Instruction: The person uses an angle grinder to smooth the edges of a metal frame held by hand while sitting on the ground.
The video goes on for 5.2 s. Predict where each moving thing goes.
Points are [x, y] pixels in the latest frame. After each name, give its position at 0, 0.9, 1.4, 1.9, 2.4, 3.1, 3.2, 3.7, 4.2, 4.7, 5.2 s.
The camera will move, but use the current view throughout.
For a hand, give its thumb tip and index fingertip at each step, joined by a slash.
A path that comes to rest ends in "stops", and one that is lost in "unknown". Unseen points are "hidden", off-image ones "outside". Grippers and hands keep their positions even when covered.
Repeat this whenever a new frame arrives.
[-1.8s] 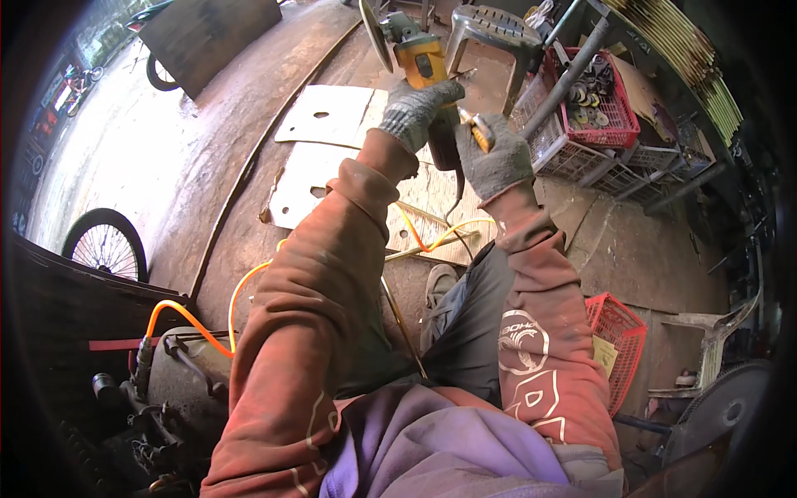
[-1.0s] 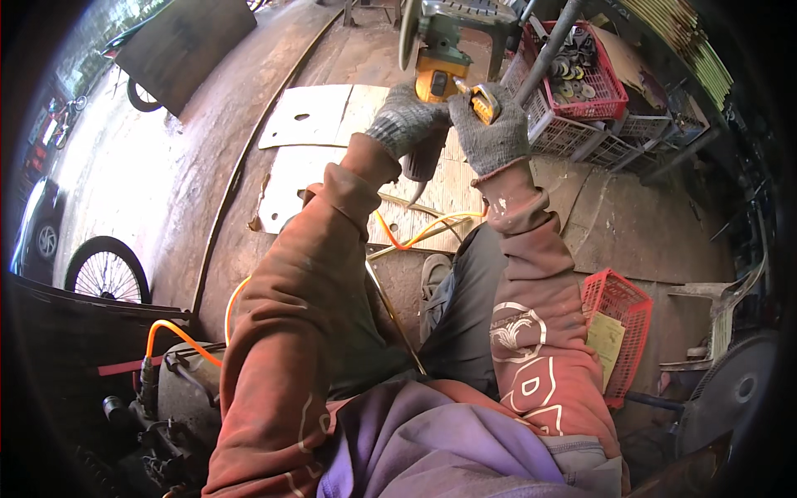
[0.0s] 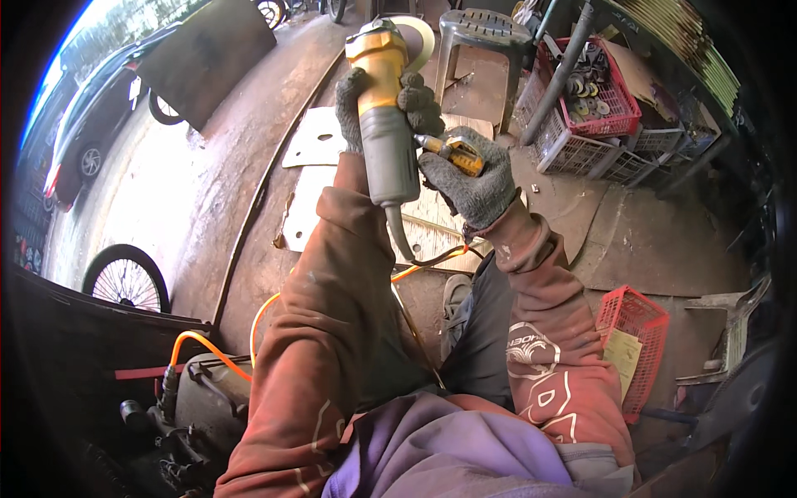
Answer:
yellow and grey angle grinder: [382, 102] [382, 113] [380, 114] [383, 114] [383, 115] [383, 116] [385, 117] [387, 117] [388, 119] [404, 124] [428, 138]
yellow air blow gun with orange hose: [458, 154] [456, 152] [456, 156] [458, 158] [457, 162] [460, 159] [461, 157] [463, 158] [464, 160] [520, 131] [530, 116]
left hand: [350, 74]/[402, 85] [336, 79]/[412, 79] [334, 82]/[410, 77] [343, 79]/[400, 98] [344, 77]/[400, 95] [342, 82]/[405, 75] [340, 83]/[406, 74] [340, 82]/[410, 79] [351, 78]/[413, 75] [378, 82]/[423, 117] [400, 107]/[451, 149]
right hand: [421, 162]/[425, 154] [420, 157]/[427, 145] [417, 162]/[418, 133] [419, 164]/[422, 143] [419, 165]/[418, 145] [419, 166]/[423, 146] [421, 165]/[425, 138] [422, 165]/[425, 134] [426, 163]/[424, 135] [482, 127]/[488, 129] [496, 108]/[500, 115]

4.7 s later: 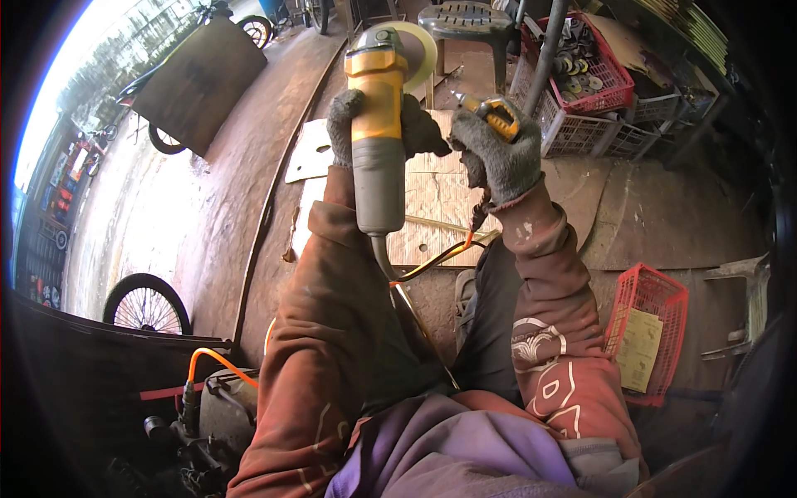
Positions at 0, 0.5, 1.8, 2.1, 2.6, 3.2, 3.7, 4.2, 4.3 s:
yellow and grey angle grinder: [377, 129] [402, 140] [411, 144] [410, 142] [388, 124] [397, 113] [381, 101] [357, 99] [358, 97]
yellow air blow gun with orange hose: [496, 118] [506, 101] [505, 101] [504, 111] [435, 192] [427, 183] [419, 199] [421, 188] [424, 182]
left hand: [344, 94]/[397, 119] [368, 114]/[429, 147] [385, 116]/[435, 149] [387, 110]/[443, 145] [363, 92]/[422, 117] [400, 100]/[422, 116] [418, 106]/[402, 109] [397, 88]/[375, 102] [397, 88]/[378, 102]
right hand: [455, 120]/[463, 122] [468, 98]/[474, 105] [465, 92]/[466, 94] [465, 106]/[469, 109] [389, 248]/[426, 177] [405, 207]/[425, 170] [405, 205]/[415, 191] [404, 191]/[419, 179] [405, 189]/[419, 177]

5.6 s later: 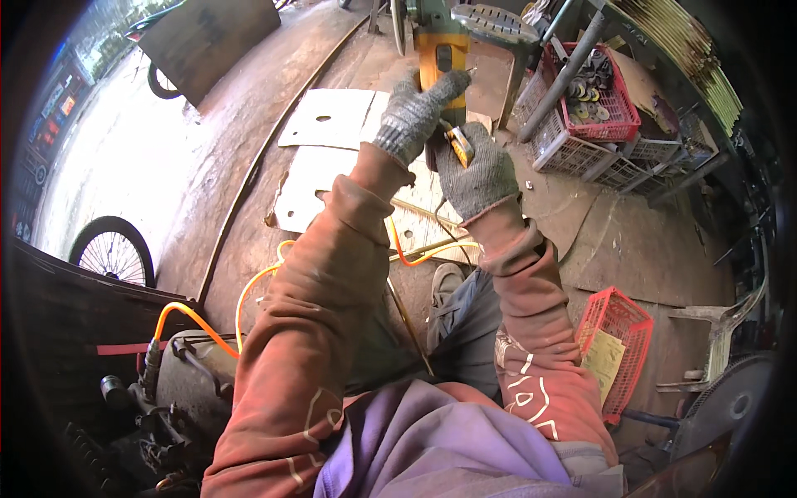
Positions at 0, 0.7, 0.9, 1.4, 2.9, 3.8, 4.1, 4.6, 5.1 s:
yellow and grey angle grinder: [442, 72] [431, 69] [424, 69] [385, 92] [395, 106] [376, 99] [379, 96] [384, 96] [393, 94]
yellow air blow gun with orange hose: [460, 146] [453, 146] [457, 152] [484, 137] [469, 149] [454, 176] [460, 168] [463, 163] [517, 170]
left hand: [462, 76]/[453, 77] [458, 74]/[438, 75] [455, 73]/[437, 72] [347, 59]/[404, 63] [363, 63]/[425, 91] [336, 61]/[412, 77] [341, 61]/[407, 82] [353, 60]/[409, 79] [373, 56]/[417, 66]
right hand: [437, 138]/[454, 137] [434, 142]/[449, 140] [434, 144]/[440, 138] [447, 139]/[448, 135] [430, 154]/[431, 143] [415, 196]/[421, 184] [422, 184]/[428, 175] [426, 171]/[423, 163] [469, 188]/[474, 177]

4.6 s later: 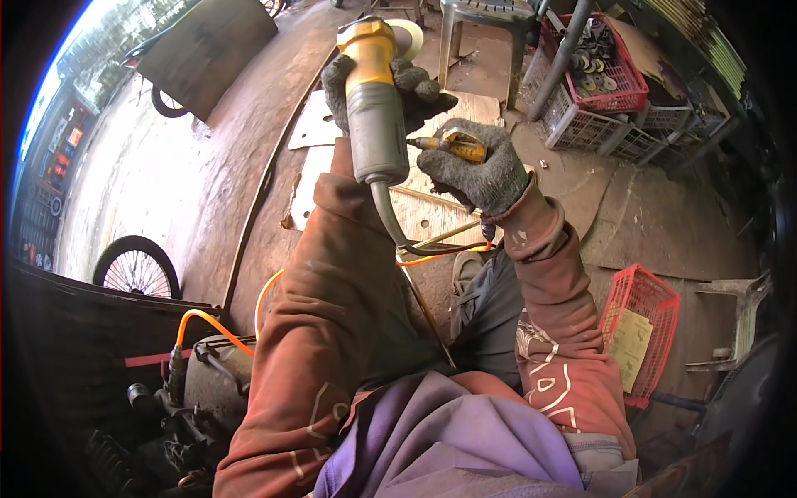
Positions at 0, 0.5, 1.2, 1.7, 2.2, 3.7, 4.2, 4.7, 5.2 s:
yellow and grey angle grinder: [372, 90] [383, 86] [438, 131] [428, 117] [418, 90] [468, 104] [496, 106] [519, 109] [526, 89]
yellow air blow gun with orange hose: [458, 147] [513, 147] [526, 427] [586, 248] [690, 213] hidden hidden hidden hidden
left hand: [336, 59]/[395, 70] [356, 52]/[404, 55] [428, 41]/[410, 32] [379, 31]/[364, 29] [411, 44]/[396, 38] [478, 84]/[474, 78] [515, 275]/[530, 231] [496, 359]/[494, 352] [473, 215]/[474, 189]
right hand: [421, 159]/[418, 151] [464, 172]/[469, 160] [533, 356]/[537, 339] [567, 264]/[578, 251] [684, 176]/[681, 172] [447, 165]/[467, 140] [494, 109]/[491, 104] [498, 108]/[497, 106] [486, 107]/[489, 102]

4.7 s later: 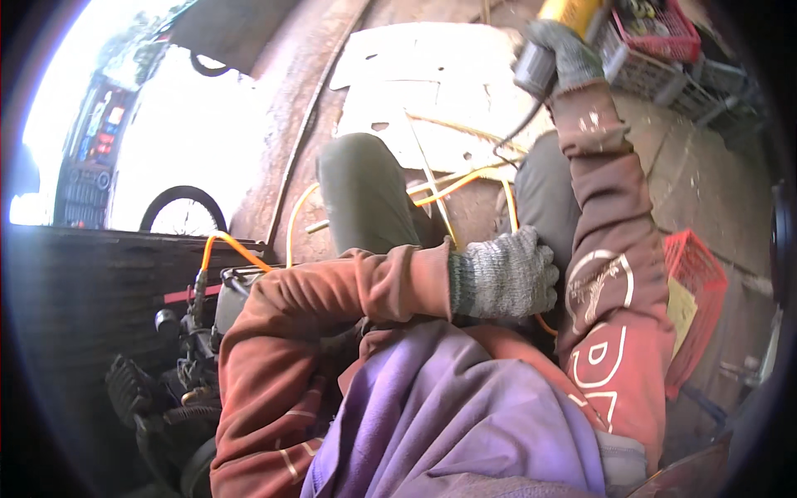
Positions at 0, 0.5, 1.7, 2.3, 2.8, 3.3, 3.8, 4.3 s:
yellow and grey angle grinder: [557, 27] [561, 6] [483, 2] [494, 1] outside outside outside outside
yellow air blow gun with orange hose: hidden hidden hidden hidden hidden [546, 229] [479, 188] [392, 144]
left hand: [531, 304]/[530, 295] [492, 112]/[491, 83] [536, 244]/[540, 226] [548, 236]/[540, 212] [531, 206]/[536, 188] [470, 242]/[483, 220] [554, 245]/[560, 202] [384, 179]/[350, 133]
right hand: [532, 24]/[533, 25] [519, 23]/[524, 21] [451, 32]/[458, 31] [462, 29]/[465, 29] outside outside [446, 0]/outside outside

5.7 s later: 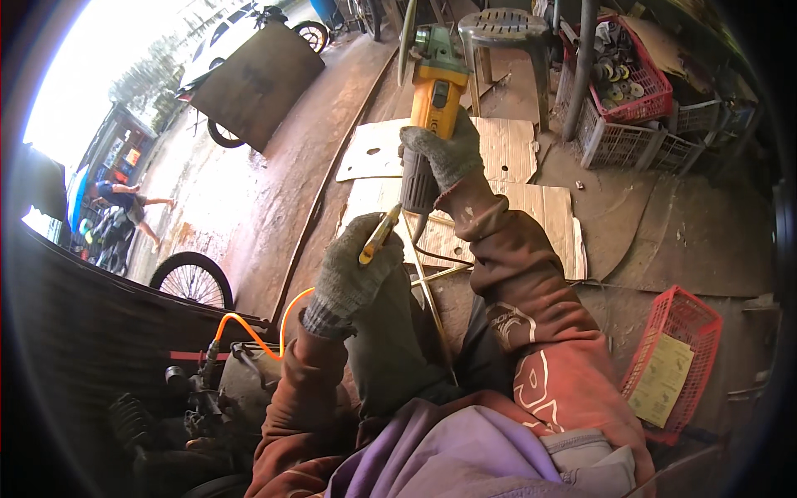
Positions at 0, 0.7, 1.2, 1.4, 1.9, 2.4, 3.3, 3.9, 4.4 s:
yellow and grey angle grinder: [432, 118] [434, 119] [436, 121] [432, 120] [430, 124] [488, 116] stops
yellow air blow gun with orange hose: [379, 235] [394, 236] [391, 229] [391, 205] [415, 202] [117, 150] [118, 271] [120, 295] [112, 271]
left hand: [396, 249]/[389, 228] [412, 239]/[398, 230] [409, 231]/[394, 224] [407, 209]/[397, 200] [424, 216]/[409, 205] [133, 150]/[131, 149] [131, 262]/[132, 269] [127, 283]/[132, 285] [107, 261]/[110, 263]
right hand: [405, 130]/[424, 112] [407, 129]/[424, 116] [410, 131]/[422, 117] [405, 132]/[413, 122] [404, 139]/[417, 127] [464, 107]/[462, 115] [463, 112]/[462, 119] stops

